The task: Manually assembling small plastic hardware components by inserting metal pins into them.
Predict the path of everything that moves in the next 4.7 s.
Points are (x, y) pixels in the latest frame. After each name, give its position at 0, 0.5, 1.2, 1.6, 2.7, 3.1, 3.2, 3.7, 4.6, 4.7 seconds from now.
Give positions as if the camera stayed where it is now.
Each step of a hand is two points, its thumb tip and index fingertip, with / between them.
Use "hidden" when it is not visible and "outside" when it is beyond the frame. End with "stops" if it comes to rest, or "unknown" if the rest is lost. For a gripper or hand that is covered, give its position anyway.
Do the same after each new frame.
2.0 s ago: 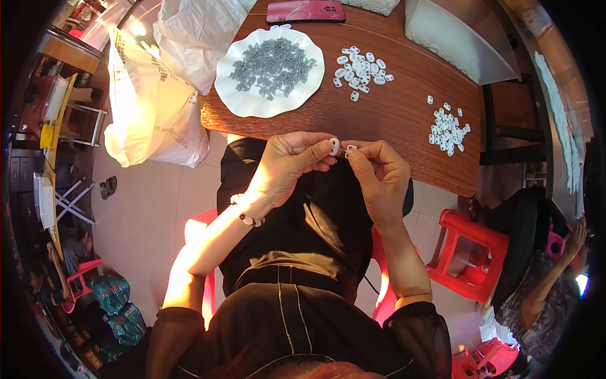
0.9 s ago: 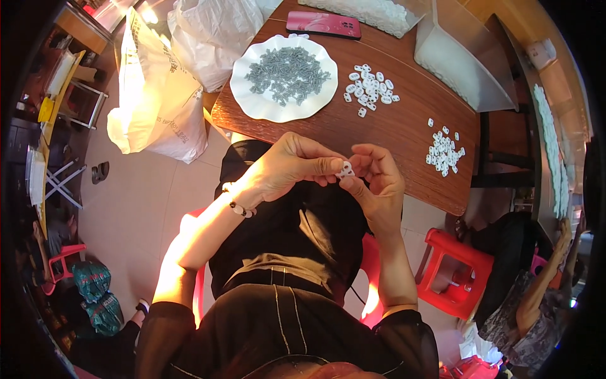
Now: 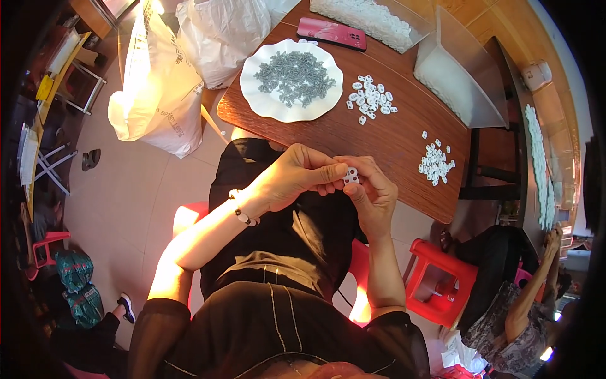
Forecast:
left hand: (342, 166)/(343, 182) (351, 174)/(351, 185) (348, 180)/(346, 194) (344, 181)/(347, 193) (340, 180)/(341, 192) (338, 168)/(344, 182) stops
right hand: (346, 187)/(344, 162) (347, 194)/(340, 163) (347, 192)/(340, 169) (346, 193)/(338, 174) (343, 193)/(333, 172) (351, 185)/(337, 161) (352, 184)/(338, 156) (349, 185)/(338, 152) (340, 184)/(334, 161) (341, 182)/(334, 157)

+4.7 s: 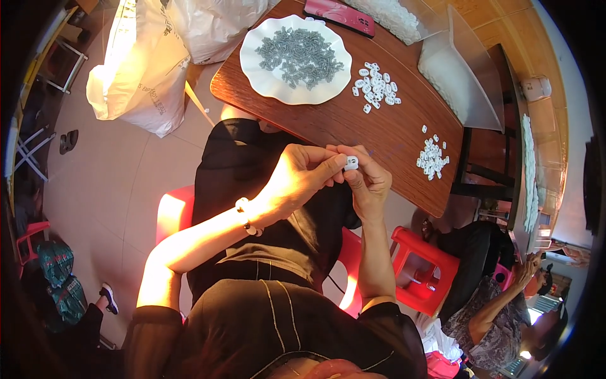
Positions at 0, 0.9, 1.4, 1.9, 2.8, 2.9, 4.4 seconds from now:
white oval plastic shell: (351, 163) (483, 92) hidden hidden hidden hidden hidden
small white plastic insert: hidden hidden hidden (376, 109) (344, 144) (344, 146) (351, 157)
left hand: (346, 159)/(346, 171) (334, 153)/(339, 164) (328, 155)/(333, 165) (328, 151)/(332, 163) (337, 149)/(341, 157) (339, 149)/(343, 157) (315, 77)/(318, 71)
right hand: (347, 174)/(340, 147) (481, 92)/(483, 86) (417, 86)/(414, 86) (380, 109)/(381, 104) (350, 142)/(352, 135) (350, 145)/(351, 138) (350, 159)/(350, 158)

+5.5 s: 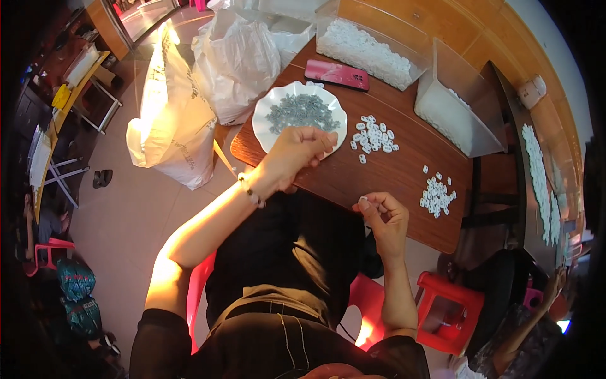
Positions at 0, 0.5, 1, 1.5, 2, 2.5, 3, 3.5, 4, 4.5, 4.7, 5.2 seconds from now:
small white plastic insert: (364, 199) (364, 199) (364, 200) (361, 202) (362, 203) (360, 205) (358, 206) (354, 208) (358, 203) (355, 205) (354, 206) (360, 202)
left hand: (335, 137)/(332, 148) (358, 191)/(353, 203) (352, 195)/(353, 201) (345, 193)/(346, 202) (349, 199)/(351, 203) (351, 201)/(352, 203) (351, 203)/(350, 206) (349, 205)/(349, 206) (346, 199)/(349, 205) (346, 199)/(348, 204) (347, 199)/(347, 204) (341, 190)/(347, 199)
right hand: (363, 202)/(361, 199) (363, 206)/(366, 202) (363, 205)/(365, 197) (362, 206)/(359, 201) (364, 205)/(361, 208) (364, 207)/(361, 211) (361, 208)/(358, 213) (357, 210)/(355, 214) (361, 206)/(357, 210) (358, 208)/(355, 212) (356, 208)/(354, 212) (362, 204)/(360, 209)

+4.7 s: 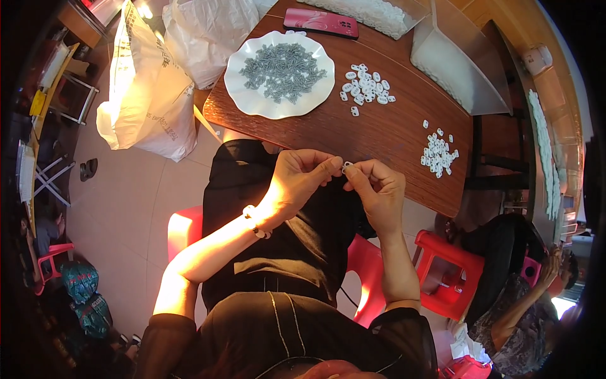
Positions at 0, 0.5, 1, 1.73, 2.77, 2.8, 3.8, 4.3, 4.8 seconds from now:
small white plastic insert: (347, 167) (354, 162) (388, 153) (394, 152) (382, 156) (382, 156) (375, 158) (369, 159) (370, 174)
small metal pin: (347, 160) (347, 159) (382, 149) (387, 148) (374, 152) (374, 152) (368, 156) hidden hidden
white oval plastic shell: hidden hidden hidden (376, 112) (362, 144) (362, 144) (362, 147) (366, 155) (368, 167)
left hand: (339, 159)/(340, 164) (333, 149)/(340, 159) (350, 141)/(349, 132) (375, 112)/(376, 106) (355, 144)/(360, 138) (354, 144)/(359, 138) (353, 146)/(359, 142) (358, 155)/(363, 150) (361, 164)/(364, 161)
right hand: (351, 169)/(348, 174) (358, 165)/(355, 170) (391, 157)/(386, 161) (396, 158)/(391, 159) (385, 158)/(381, 165) (384, 158)/(381, 167) (377, 160)/(377, 170) (370, 163)/(370, 168) (365, 182)/(367, 148)

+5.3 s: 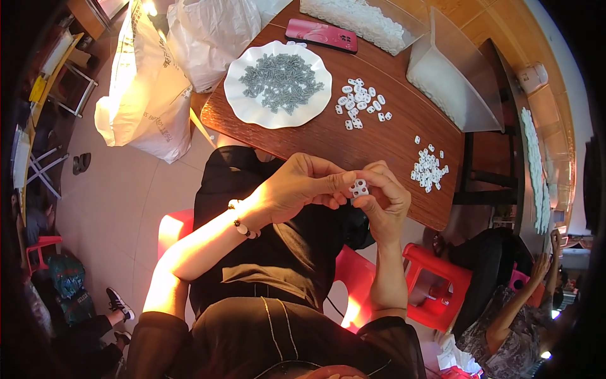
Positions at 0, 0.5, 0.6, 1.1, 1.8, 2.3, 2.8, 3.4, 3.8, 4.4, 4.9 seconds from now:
white oval plastic shell: (359, 186) (357, 189) (355, 191) (356, 197) (357, 184) (354, 180) (354, 183) (349, 175) (347, 172) (456, 78) hidden
left hand: (349, 173)/(353, 185) (352, 186)/(352, 193) (351, 187)/(350, 196) (350, 194)/(350, 201) (350, 180)/(352, 193) (346, 175)/(354, 180) unknown
right hand: (352, 205)/(355, 174) (347, 211)/(349, 174) (349, 210)/(348, 172) (348, 212)/(339, 182) (359, 194)/(343, 171) (358, 194)/(342, 161) (354, 195)/(341, 171) (351, 196)/(344, 156) (344, 180)/(346, 162) (457, 78)/(455, 74) (448, 64)/(450, 62)

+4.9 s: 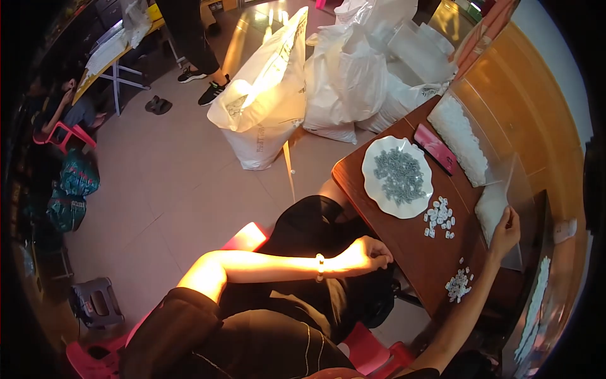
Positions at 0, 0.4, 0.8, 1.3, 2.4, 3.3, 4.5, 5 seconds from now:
small white plastic insert: hidden hidden (433, 230) (434, 229) (415, 246) (408, 252) (398, 258) (395, 258)
left hand: (387, 259)/(389, 259) (385, 264)/(385, 265) (386, 265)/(386, 266) (387, 266)/(389, 265) (397, 257)/(399, 256) (403, 245)/(402, 246) (399, 247)/(392, 257) (398, 253)/(387, 248)
right hand: (509, 209)/(511, 207) (451, 220)/(452, 217) (437, 232)/(440, 227) (435, 233)/(440, 230) (417, 243)/(418, 243) (417, 254)/(411, 247) (402, 256)/(403, 256) (394, 257)/(398, 255)

